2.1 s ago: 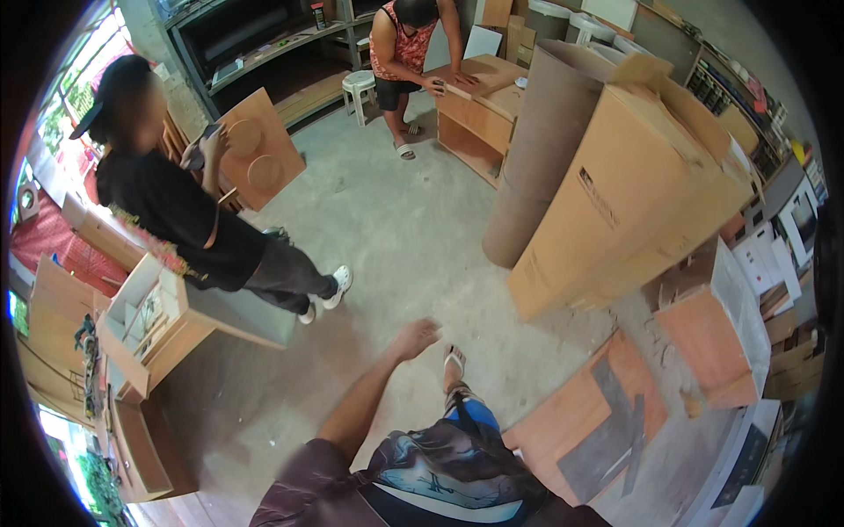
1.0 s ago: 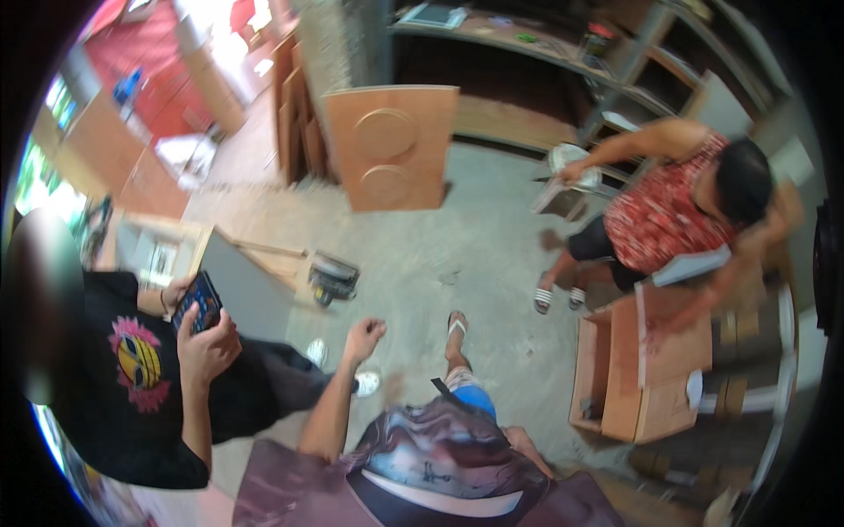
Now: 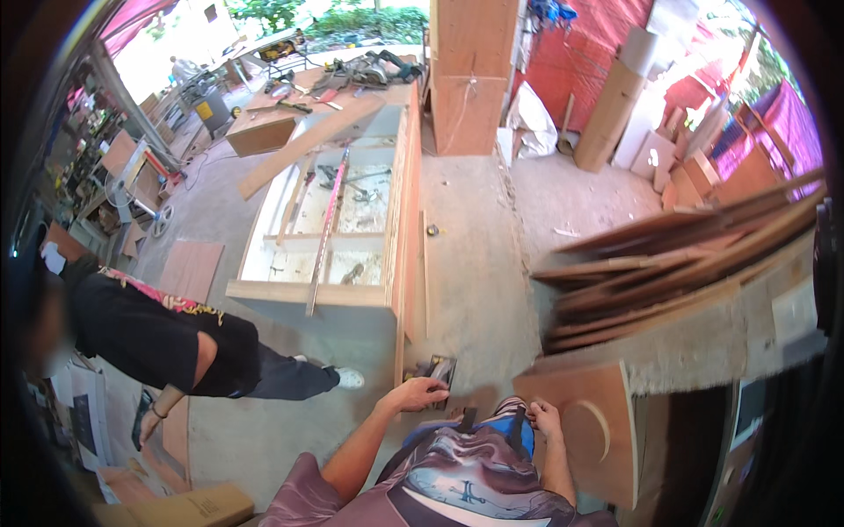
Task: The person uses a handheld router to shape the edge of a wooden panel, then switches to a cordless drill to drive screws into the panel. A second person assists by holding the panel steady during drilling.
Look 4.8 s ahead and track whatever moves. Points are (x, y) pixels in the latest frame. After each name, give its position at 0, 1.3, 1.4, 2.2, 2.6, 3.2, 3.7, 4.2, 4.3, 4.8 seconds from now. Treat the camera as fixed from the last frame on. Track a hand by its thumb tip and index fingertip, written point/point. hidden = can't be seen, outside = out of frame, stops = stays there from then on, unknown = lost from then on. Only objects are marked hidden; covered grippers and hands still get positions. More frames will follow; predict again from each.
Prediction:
blue and silver cordless circular saw: (376, 70) (376, 70) (376, 70) (380, 61) (447, 126) (434, 179) (421, 177) (421, 174) stops
left hand: (440, 393)/(439, 386) (397, 171)/(383, 176) (398, 167)/(384, 171) (414, 131)/(402, 129) (443, 140)/(446, 153) (430, 173)/(433, 189) (416, 172)/(415, 190) (423, 164)/(420, 185) (424, 159)/(422, 181) (425, 158)/(423, 178)
right hand: (533, 404)/(530, 407) (379, 51)/(385, 47) (378, 54)/(384, 53) (385, 59)/(388, 64) (461, 110)/(457, 114) (458, 173)/(450, 176) (444, 171)/(436, 173) stops

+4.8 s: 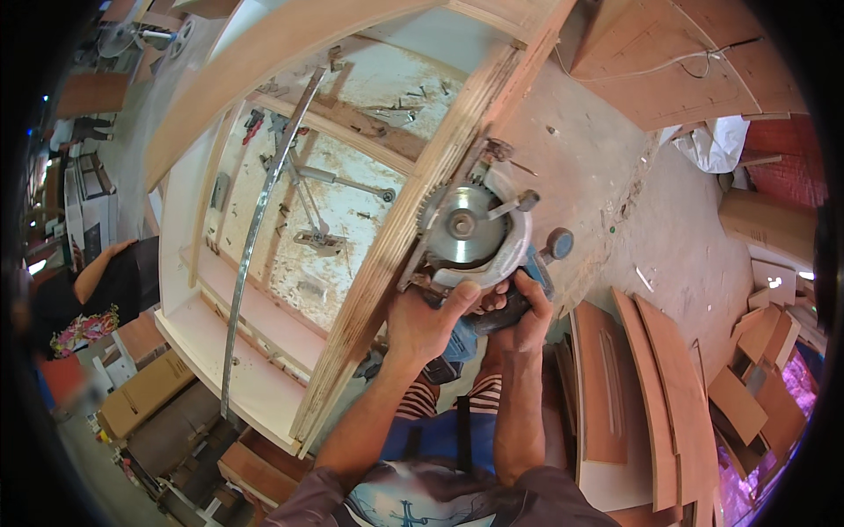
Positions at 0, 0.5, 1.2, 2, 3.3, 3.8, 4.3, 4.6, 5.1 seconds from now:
blue and silver cordless circular saw: (475, 254) (443, 280) (432, 323) (412, 355) (532, 416) (520, 395) (472, 357) (412, 366) (411, 354)
left hand: (474, 286)/(456, 283) (432, 315)/(419, 307) (427, 371)/(396, 347) (403, 396)/(382, 365) (495, 272)/(459, 220) (598, 203)/(596, 167) (431, 414)/(421, 380) (404, 430)/(404, 391) (400, 414)/(390, 383)
right hand: (522, 276)/(508, 276) (486, 305)/(477, 295) (469, 347)/(459, 339) (445, 373)/(432, 373) (538, 429)/(540, 427) (522, 417)/(523, 415) (506, 396)/(503, 381) (455, 404)/(446, 385) (447, 385)/(436, 382)

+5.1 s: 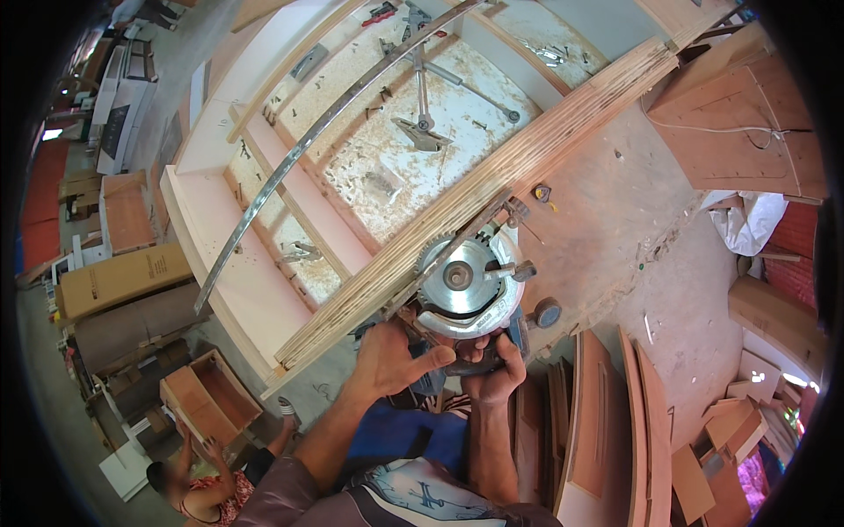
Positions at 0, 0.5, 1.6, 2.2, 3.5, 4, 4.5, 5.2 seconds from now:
blue and silver cordless circular saw: (470, 295) (468, 294) (459, 290) (457, 292) (466, 287) (473, 280) (478, 276) (491, 267)
left hand: (451, 356)/(433, 322) (454, 334)/(429, 303) (436, 327)/(415, 302) (437, 329)/(414, 305) (445, 321)/(426, 293) (452, 313)/(429, 288) (458, 312)/(430, 281) (469, 298)/(444, 272)
right hand: (505, 339)/(491, 333) (502, 327)/(490, 323) (496, 328)/(480, 326) (494, 326)/(479, 325) (500, 322)/(487, 322) (504, 316)/(491, 317) (510, 312)/(497, 316) (523, 301)/(508, 312)

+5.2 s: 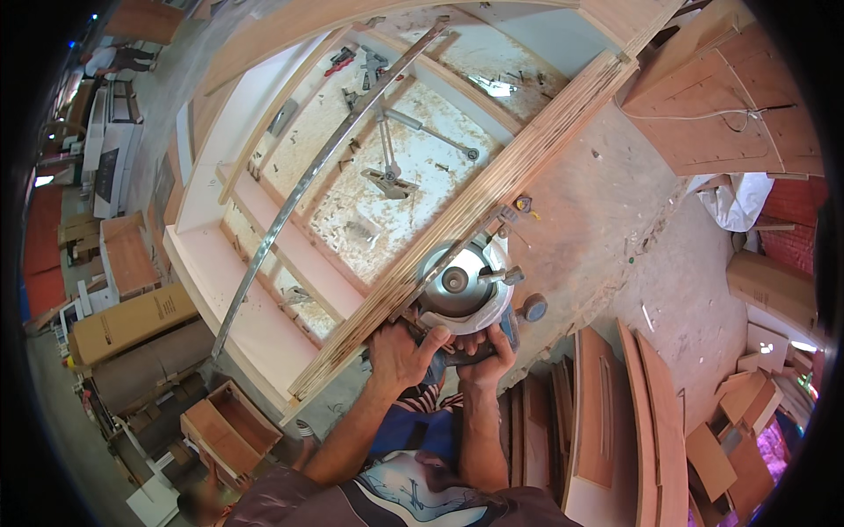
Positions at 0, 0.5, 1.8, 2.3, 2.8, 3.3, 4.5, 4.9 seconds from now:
blue and silver cordless circular saw: (464, 298) (473, 292) (480, 286) (485, 279) (492, 273) (495, 268) (503, 267) (502, 269)
left hand: (444, 330)/(424, 305) (453, 326)/(429, 304) (461, 320)/(434, 292) (467, 314)/(439, 286) (477, 308)/(445, 278) (477, 302)/(447, 282) (487, 302)/(450, 275) (485, 304)/(448, 282)
right hand: (497, 324)/(485, 335) (502, 322)/(490, 323) (509, 316)/(498, 317) (515, 311)/(502, 316) (523, 304)/(511, 310) (524, 301)/(514, 304) stops

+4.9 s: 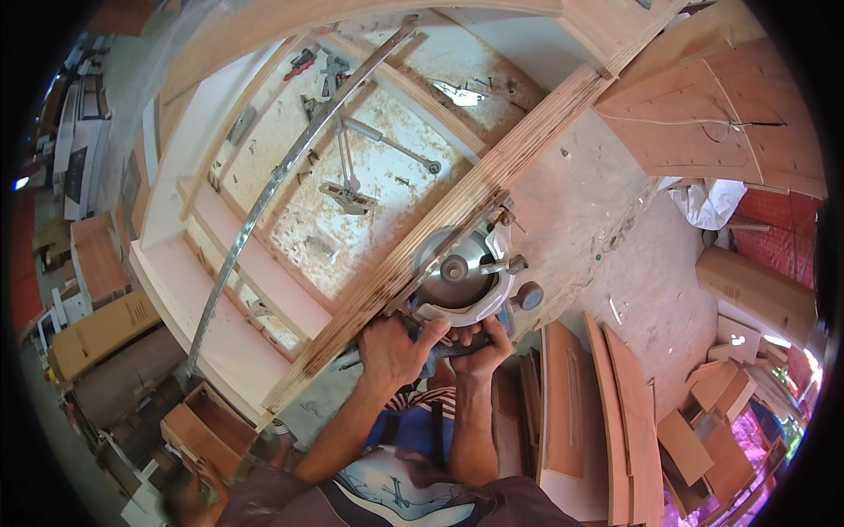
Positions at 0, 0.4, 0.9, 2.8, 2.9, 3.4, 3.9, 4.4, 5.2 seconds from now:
blue and silver cordless circular saw: (463, 286) (460, 289) (465, 282) (469, 266) (468, 264) (469, 266) (480, 266) (473, 272) (481, 263)
right hand: (490, 317)/(479, 323) (489, 319)/(477, 325) (494, 313)/(484, 317) (500, 297)/(488, 308) (500, 297)/(487, 308) (501, 297)/(490, 310) (513, 296)/(499, 310) (503, 303)/(489, 316) (509, 296)/(496, 304)

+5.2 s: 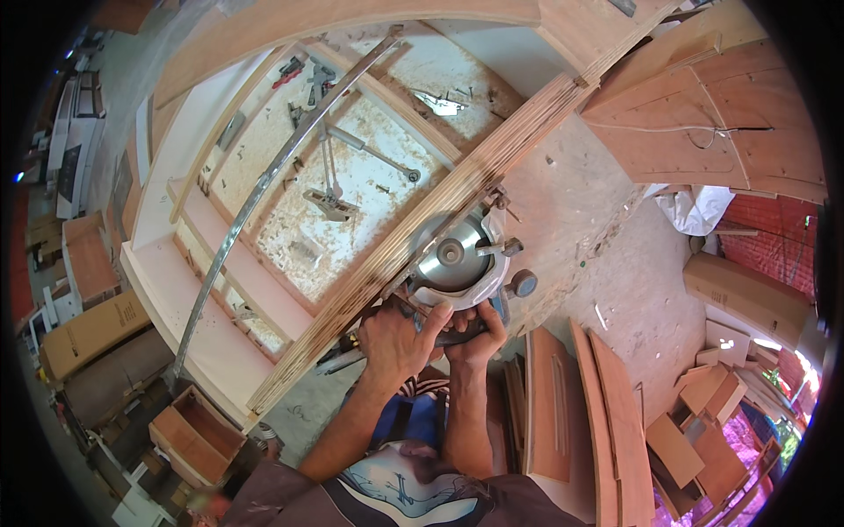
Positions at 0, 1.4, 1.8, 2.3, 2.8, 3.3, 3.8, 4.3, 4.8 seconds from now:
blue and silver cordless circular saw: (459, 269) (473, 262) (482, 257) (489, 249) (494, 244) (497, 242) (500, 239) (502, 236) (507, 232)
left hand: (446, 306)/(416, 295) (459, 298)/(425, 280) (467, 295)/(431, 279) (476, 289)/(436, 277) (482, 282)/(441, 270) (486, 278)/(445, 267) (490, 272)/(450, 263) (493, 271)/(450, 262) (496, 267)/(455, 258)
right hand: (487, 301)/(474, 309) (501, 292)/(487, 305) (507, 288)/(494, 299) (514, 282)/(502, 292) (518, 277)/(506, 288) (522, 275)/(509, 286) (525, 271)/(512, 284) (526, 270)/(516, 279) (530, 266)/(519, 275)

